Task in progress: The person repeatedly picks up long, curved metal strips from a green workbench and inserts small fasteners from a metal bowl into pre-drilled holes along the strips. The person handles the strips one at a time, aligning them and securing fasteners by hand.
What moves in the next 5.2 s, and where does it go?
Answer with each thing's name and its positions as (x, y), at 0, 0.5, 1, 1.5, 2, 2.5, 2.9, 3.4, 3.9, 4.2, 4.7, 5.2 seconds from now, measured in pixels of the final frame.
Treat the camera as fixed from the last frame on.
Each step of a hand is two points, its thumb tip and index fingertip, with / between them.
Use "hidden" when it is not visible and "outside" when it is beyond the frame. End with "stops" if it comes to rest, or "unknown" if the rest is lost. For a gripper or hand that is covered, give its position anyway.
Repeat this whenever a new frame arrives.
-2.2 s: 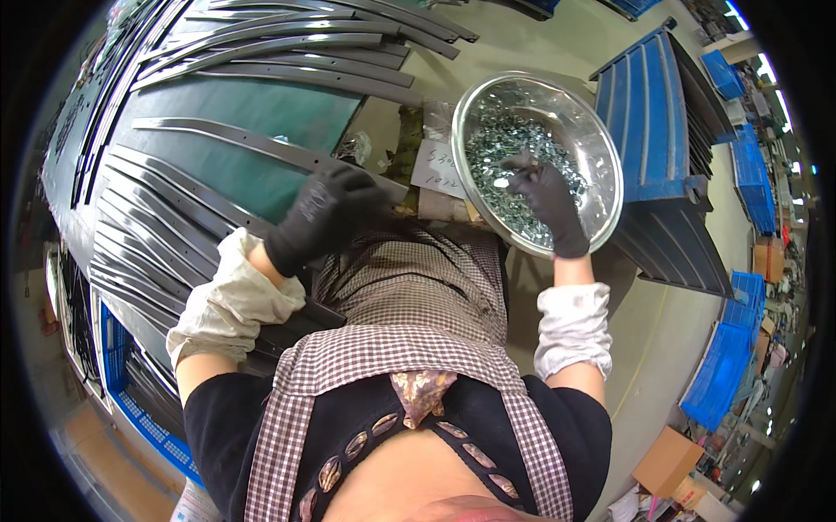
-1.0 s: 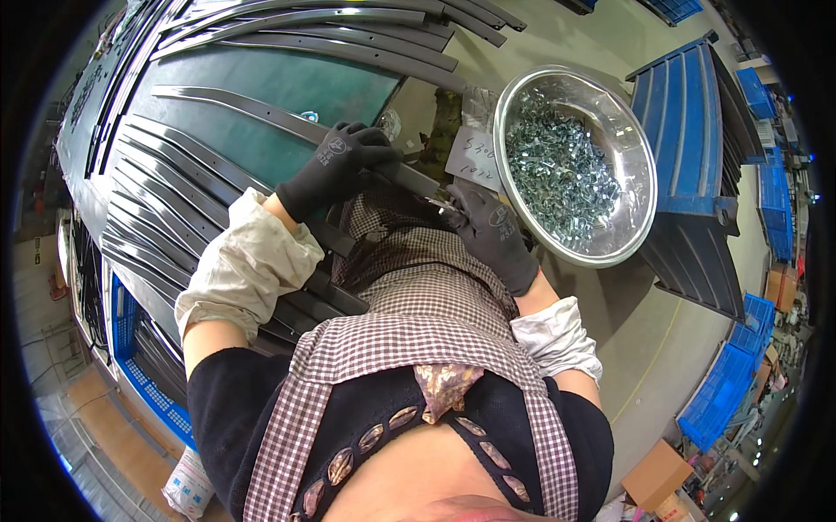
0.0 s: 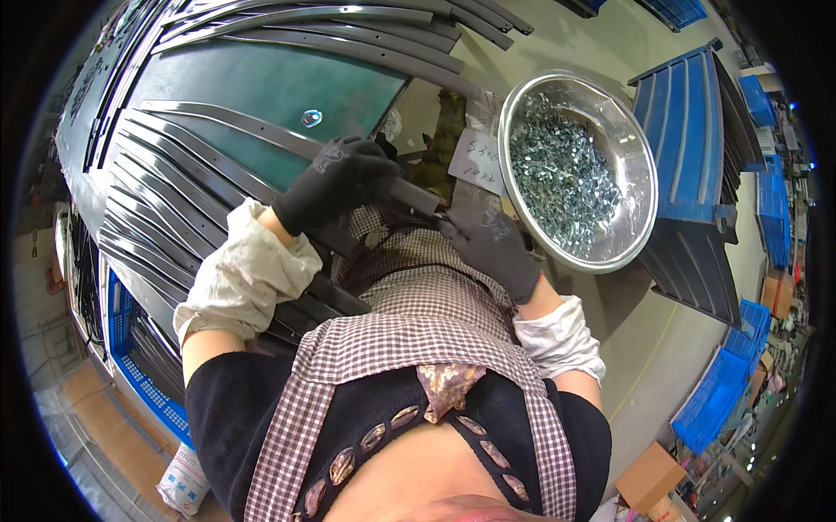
curved dark metal strip: (281, 137) (249, 160) stops
curved dark metal strip: (327, 42) (307, 38) (291, 58) (302, 97) (298, 103) (307, 107) (307, 107) (307, 107) (307, 107) (307, 107) (303, 113) (305, 125)
thin metal insertion tool: (444, 218) hidden hidden hidden hidden (482, 227) (562, 234) (501, 223) (468, 227) (482, 217) (468, 199) (465, 207)
left hand: (378, 194)/(395, 168) (353, 65)/(355, 38) (348, 74)/(355, 59) (374, 134)/(371, 121) (404, 171)/(411, 147) (440, 241)/(450, 223) (533, 165)/(521, 164) (479, 226)/(477, 237) (452, 226)/(456, 241) (452, 216)/(460, 227) (369, 162)/(384, 131) (369, 167)/(386, 144)
right hand: (448, 222)/(453, 212) (552, 190)/(559, 173) (536, 189)/(545, 185) (538, 195)/(542, 188) (567, 181)/(566, 186) (462, 226)/(455, 227) (604, 184)/(582, 174) (476, 251)/(491, 200) (453, 258)/(466, 211) (456, 239)/(468, 198) (469, 206)/(474, 182) (461, 206)/(465, 185)

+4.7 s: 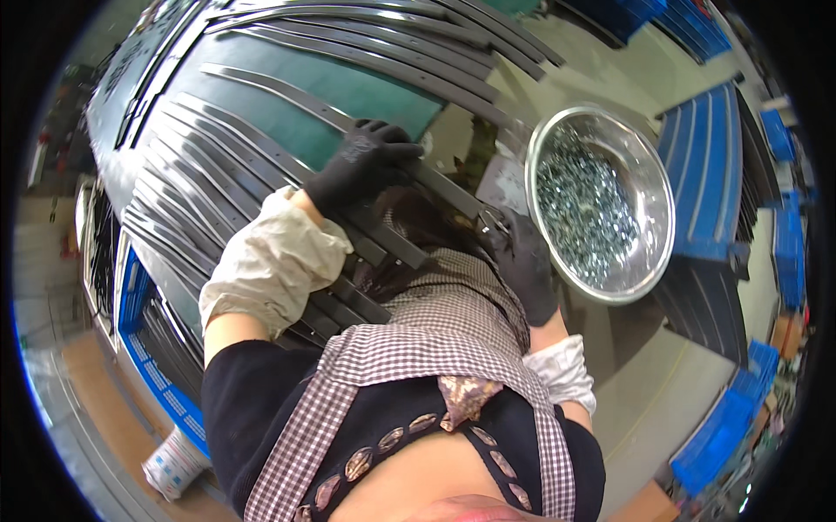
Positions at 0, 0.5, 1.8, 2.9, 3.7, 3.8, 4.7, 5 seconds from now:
curved dark metal strip: (342, 123) (346, 135) (309, 137) stops
curved dark metal strip: (385, 65) (385, 65) (385, 65) (353, 110) (357, 111) (356, 111) (353, 120) (345, 118)
thin metal insertion tool: (494, 223) (490, 230) hidden (533, 243) (496, 218) (495, 217) (481, 221) (471, 223)
left hand: (402, 178)/(419, 149) (402, 183)/(420, 163) (378, 136)/(383, 127) (421, 181)/(433, 161) (437, 189)/(455, 166) (435, 172)/(451, 146) (419, 181)/(434, 158) (406, 177)/(421, 160)
right hand: (494, 230)/(501, 207) (486, 229)/(491, 209) (567, 225)/(575, 215) (527, 244)/(522, 226) (487, 238)/(496, 217) (491, 233)/(499, 214) (486, 234)/(491, 229) (474, 228)/(484, 226)

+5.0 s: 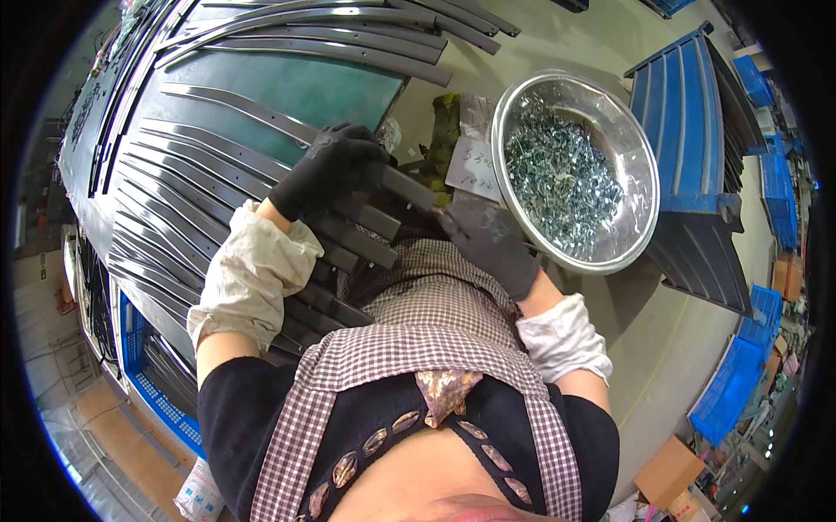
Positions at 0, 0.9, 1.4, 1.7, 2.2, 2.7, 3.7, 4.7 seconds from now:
curved dark metal strip: (295, 129) (259, 140) stops
curved dark metal strip: (327, 48) (311, 84) (306, 103) (299, 114) (306, 116) (306, 116) (299, 125) (265, 128)
thin metal insertion tool: (441, 213) (548, 227) (597, 235) (576, 241) (465, 217) (478, 202) (450, 200) hidden
left hand: (368, 176)/(380, 157) (375, 114)/(382, 99) (371, 138)/(375, 113) (371, 145)/(368, 130) (414, 232)/(434, 217) (410, 173)/(426, 142) (387, 180)/(403, 152) (355, 57)/(353, 32)
right hand: (445, 217)/(456, 213) (571, 186)/(569, 188) (593, 181)/(585, 185) (557, 200)/(552, 197) (446, 237)/(441, 219) (458, 215)/(465, 197) (454, 209)/(452, 198) (556, 186)/(560, 183)

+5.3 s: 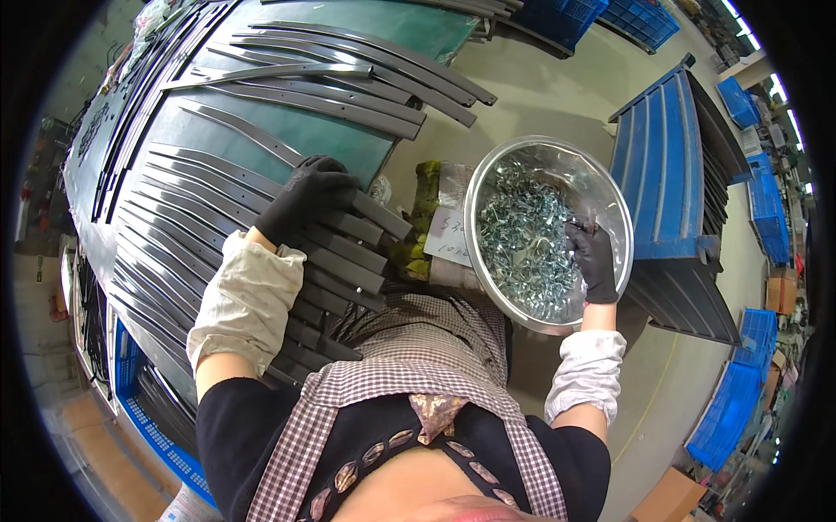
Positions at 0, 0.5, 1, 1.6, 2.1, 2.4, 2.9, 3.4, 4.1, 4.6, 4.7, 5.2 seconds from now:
curved dark metal strip: (290, 157) (275, 186) (284, 192) (284, 192) (282, 189) (283, 188) (282, 187) (269, 203) hidden hidden hidden (252, 235)
curved dark metal strip: (270, 72) (270, 72) (270, 72) (270, 72) (270, 72) (270, 72) (270, 72) (270, 72) (263, 75) (275, 118) (273, 130) (285, 164)
thin metal insertion tool: hidden hidden (447, 317) (446, 278) (425, 250) (423, 246) (408, 254) hidden hidden hidden hidden (487, 272)
left hand: (346, 195)/(354, 182) (344, 217)/(351, 197) (408, 325)/(425, 303) (376, 258)/(391, 238) (362, 235)/(371, 210) (359, 232)/(370, 208) (358, 229)/(365, 208) (366, 247)/(378, 228) (334, 85)/(337, 60) (343, 145)/(346, 129) (347, 160)/(344, 147) (380, 221)/(388, 205)
right hand: (565, 229)/(565, 226) (569, 227)/(572, 218) (426, 318)/(414, 305) (426, 287)/(425, 269) (410, 254)/(413, 241) (429, 262)/(433, 257) (406, 263)/(409, 255) (517, 239)/(532, 221) (534, 230)/(539, 227) (549, 230)/(552, 230) (541, 231)/(544, 229) (458, 276)/(458, 268)

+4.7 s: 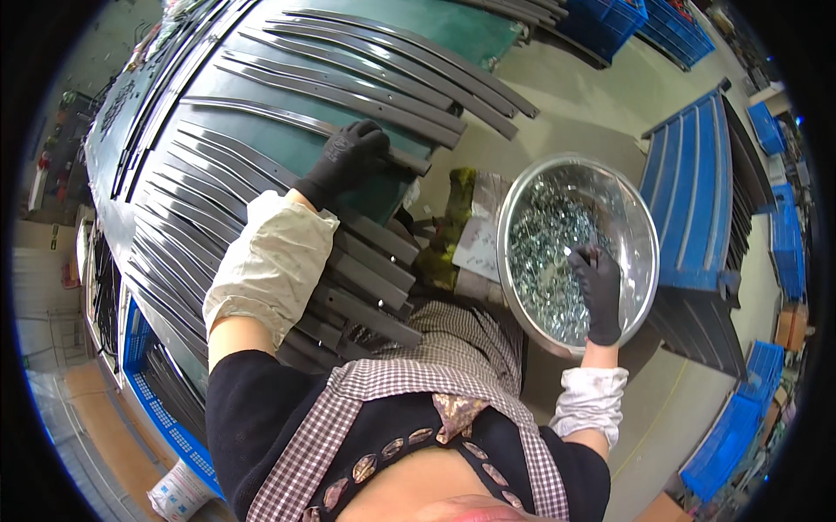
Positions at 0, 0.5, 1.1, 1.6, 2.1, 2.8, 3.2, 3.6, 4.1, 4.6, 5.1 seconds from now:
curved dark metal strip: (274, 172) (274, 172) (274, 172) (274, 172) (274, 172) (274, 172) (274, 172) (274, 172) (274, 172) (258, 208) (238, 212)
curved dark metal strip: (307, 123) (318, 164) (319, 167) (322, 165) (321, 164) (294, 148) (304, 159) (303, 165) (263, 167) (267, 197) (243, 209)
thin metal insertion tool: hidden (517, 294) (455, 297) (458, 249) (455, 238) (455, 243) (456, 246) (456, 250) hidden hidden hidden
left hand: (383, 161)/(381, 148) (413, 229)/(423, 214) (411, 340)/(433, 298) (381, 205)/(394, 191) (377, 202)/(389, 190) (386, 203)/(397, 193) (385, 197)/(396, 190) (385, 199)/(393, 187) (385, 193)/(370, 191) (319, 223)/(309, 214) (299, 232)/(293, 217)
right hand: (572, 254)/(575, 251) (488, 295)/(488, 286) (443, 322)/(444, 280) (448, 258)/(457, 237) (455, 254)/(461, 254) (448, 252)/(455, 254) (448, 255)/(458, 253) (471, 269)/(475, 265) (550, 262)/(561, 238) (543, 245)/(540, 229) (572, 227)/(573, 216)

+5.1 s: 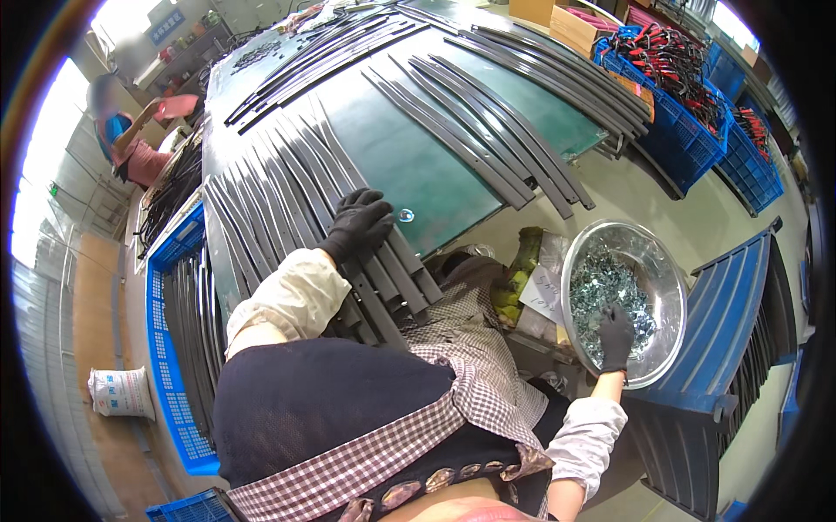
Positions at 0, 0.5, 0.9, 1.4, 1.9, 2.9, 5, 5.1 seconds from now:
curved dark metal strip: (357, 180) (368, 167) stops
curved dark metal strip: (447, 137) (447, 137) (451, 139) (442, 163) (436, 175) (425, 159) (405, 140) (404, 139)
thin metal insertion tool: hidden hidden (584, 328) (552, 300) (542, 297) (521, 292) (470, 288) (467, 287)
left hand: (388, 223)/(388, 210) (466, 190)/(479, 168) (471, 178)/(486, 166) (463, 211)/(481, 199) (472, 228)/(491, 209) (499, 273)/(499, 274) (494, 239)/(506, 229) (494, 239)/(505, 229)
right hand: (606, 315)/(610, 307) (617, 304)/(621, 298) (585, 289)/(585, 283) (537, 292)/(535, 286) (522, 307)/(521, 300) (500, 303)/(517, 279) (478, 299)/(472, 285) (477, 299)/(471, 285)

